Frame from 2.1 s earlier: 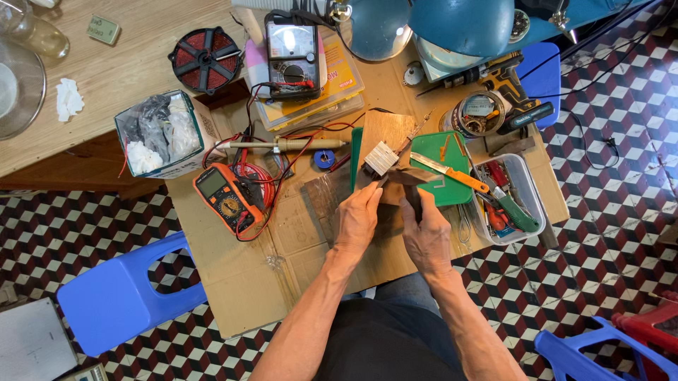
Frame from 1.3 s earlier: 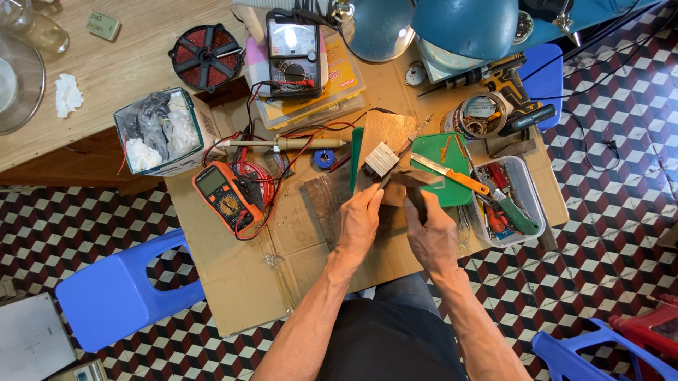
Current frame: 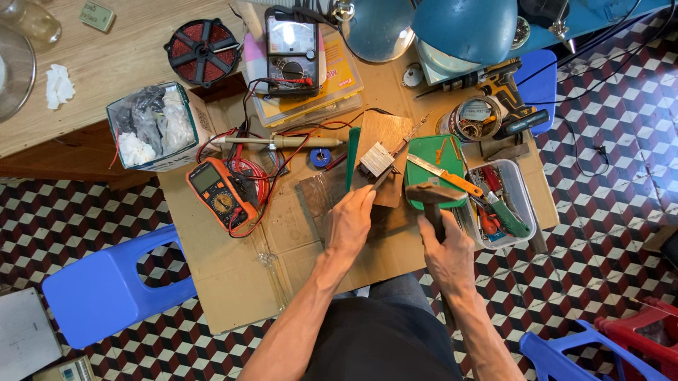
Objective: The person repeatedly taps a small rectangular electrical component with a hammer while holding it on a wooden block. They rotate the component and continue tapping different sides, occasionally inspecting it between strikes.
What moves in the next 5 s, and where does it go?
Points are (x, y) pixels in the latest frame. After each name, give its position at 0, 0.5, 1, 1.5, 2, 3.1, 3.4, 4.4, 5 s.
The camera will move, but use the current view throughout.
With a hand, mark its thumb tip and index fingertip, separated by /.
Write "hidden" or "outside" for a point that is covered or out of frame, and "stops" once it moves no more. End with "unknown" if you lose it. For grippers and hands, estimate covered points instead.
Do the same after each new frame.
hammer: (433, 215) (399, 258) (393, 250) (398, 248) (423, 263) (411, 161) (411, 165) (407, 156) (402, 157)
thin pointed metal file: (381, 179) (355, 201) (331, 222) (309, 240) stops
left hand: (370, 196)/(370, 189) (342, 211)/(319, 185) (375, 164)/(369, 151) (372, 163)/(370, 156) (403, 177)/(372, 149) (393, 175)/(372, 156) stops
right hand: (424, 222)/(429, 220) (403, 267)/(404, 254) (398, 261)/(400, 248) (403, 259)/(404, 250) (423, 277)/(425, 264) (421, 178)/(420, 156) (414, 178)/(412, 157) (413, 172)/(412, 152) (410, 169)/(407, 149)

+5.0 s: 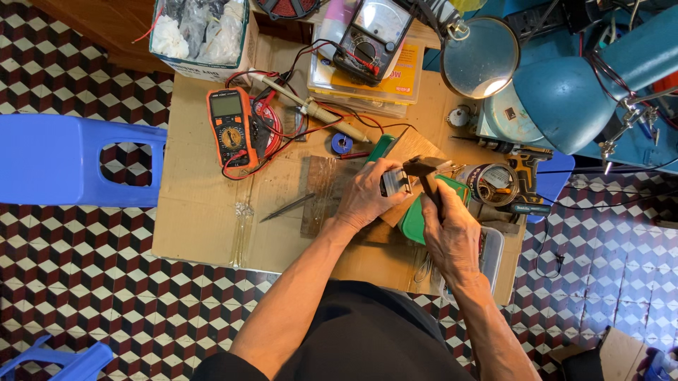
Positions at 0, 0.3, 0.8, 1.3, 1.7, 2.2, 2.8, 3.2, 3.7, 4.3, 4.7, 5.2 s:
hammer: (428, 183) (427, 181) (433, 183) (428, 189) (434, 185) (437, 187) (435, 193) (438, 187) (448, 195) (438, 195) (427, 193) (432, 189)
right hand: (429, 198)/(436, 178) (427, 197)/(436, 176) (431, 201)/(438, 182) (428, 207)/(434, 188) (432, 201)/(439, 184) (433, 202)/(445, 181) (432, 208)/(438, 191) (437, 207)/(443, 188) (443, 211)/(453, 192) (431, 210)/(442, 191) (426, 205)/(434, 184) (429, 211)/(435, 192)

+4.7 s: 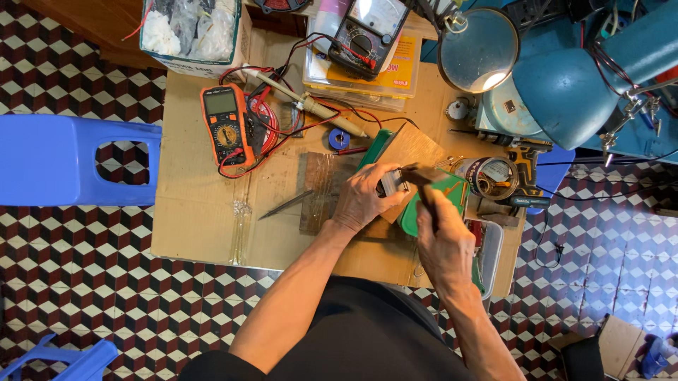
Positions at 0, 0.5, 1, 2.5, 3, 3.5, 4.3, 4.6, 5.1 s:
right hand: (425, 202)/(433, 181) (428, 207)/(433, 188) (420, 208)/(425, 191) (417, 207)/(424, 193) (423, 198)/(433, 184) (416, 209)/(423, 198) (412, 201)/(420, 197) (415, 198)/(423, 190) (420, 212)/(427, 201)

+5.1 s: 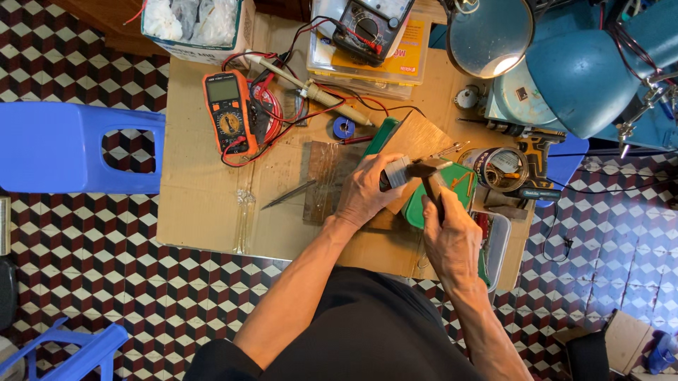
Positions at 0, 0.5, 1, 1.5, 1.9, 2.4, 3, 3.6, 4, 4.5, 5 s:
hammer: (431, 185) (428, 179) (424, 171) (427, 187) (418, 199) (451, 223) (438, 200) (419, 190) (422, 178) (414, 191) (401, 189)
small rectangular transformer with copper leads: (395, 174) (393, 175) (393, 176) (389, 175) (393, 173) (396, 166) (395, 178) (388, 180) (392, 181) (387, 182) (384, 182)
left hand: (405, 186)/(394, 156) (404, 188)/(392, 158) (400, 189)/(388, 162) (403, 186)/(388, 161) (401, 190)/(388, 160) (392, 188)/(399, 169) (398, 194)/(392, 164) (395, 197)/(387, 166) stops
right hand: (427, 206)/(433, 195) (424, 192)/(435, 173) (418, 186)/(427, 171) (422, 207)/(428, 192) (417, 214)/(425, 197) (443, 232)/(448, 219) (433, 217)/(446, 196) (415, 203)/(426, 183) (417, 198)/(426, 179) (409, 210)/(418, 190) (399, 206)/(408, 182)

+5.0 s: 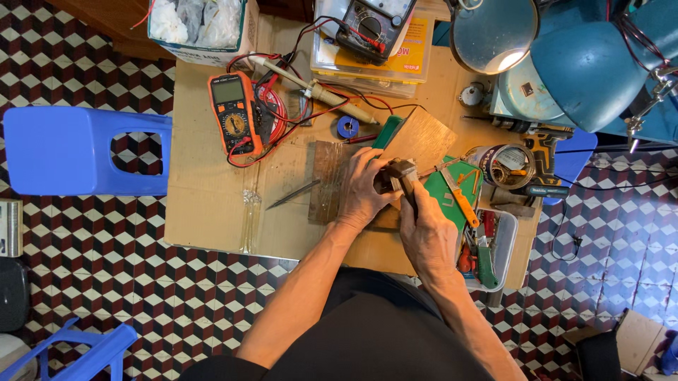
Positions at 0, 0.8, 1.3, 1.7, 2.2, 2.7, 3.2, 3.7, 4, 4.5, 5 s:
hammer: (407, 185) (422, 185) (438, 179) (448, 178) (440, 170) (449, 175) (464, 195) (432, 179) (439, 174) (429, 163) (444, 169)
small rectangular transformer with copper leads: (390, 179) (407, 162) (405, 161) (407, 161) (405, 163) (409, 161) (406, 163) stops
left hand: (402, 194)/(387, 161) (409, 179)/(400, 148) (414, 178)/(399, 147) (411, 177)/(400, 146) (413, 176)/(400, 147) (416, 175)/(406, 144) (406, 179)/(400, 148) (405, 179)/(395, 153) stops
right hand: (406, 202)/(414, 178) (419, 202)/(427, 181) (434, 193)/(445, 173) (444, 196)/(456, 176) (437, 191)/(446, 166) (444, 194)/(455, 172) (455, 212)/(469, 190) (430, 199)/(438, 176) (435, 186)/(448, 162) (427, 180)/(437, 156) (438, 184)/(450, 161)

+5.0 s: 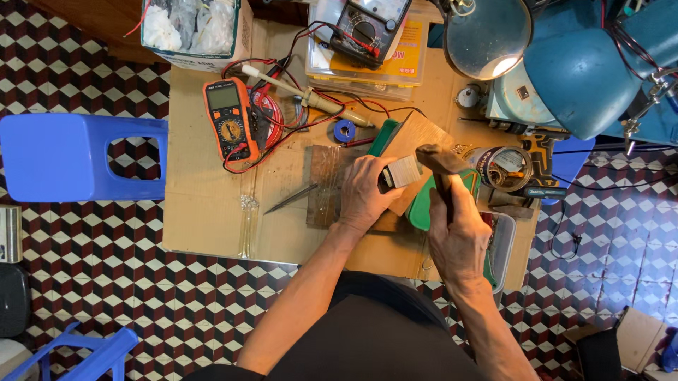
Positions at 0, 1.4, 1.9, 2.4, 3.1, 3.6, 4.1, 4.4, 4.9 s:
hammer: (442, 180) (421, 195) (426, 185) (416, 184) (428, 190) (465, 256) (457, 214) (446, 188) (435, 179)
right hand: (437, 195)/(448, 173) (421, 210)/(429, 188) (423, 202)/(431, 182) (413, 203)/(420, 184) (425, 208)/(433, 192) (457, 266)/(467, 256) (449, 231)/(455, 216) (441, 208)/(453, 186) (432, 196)/(444, 176)

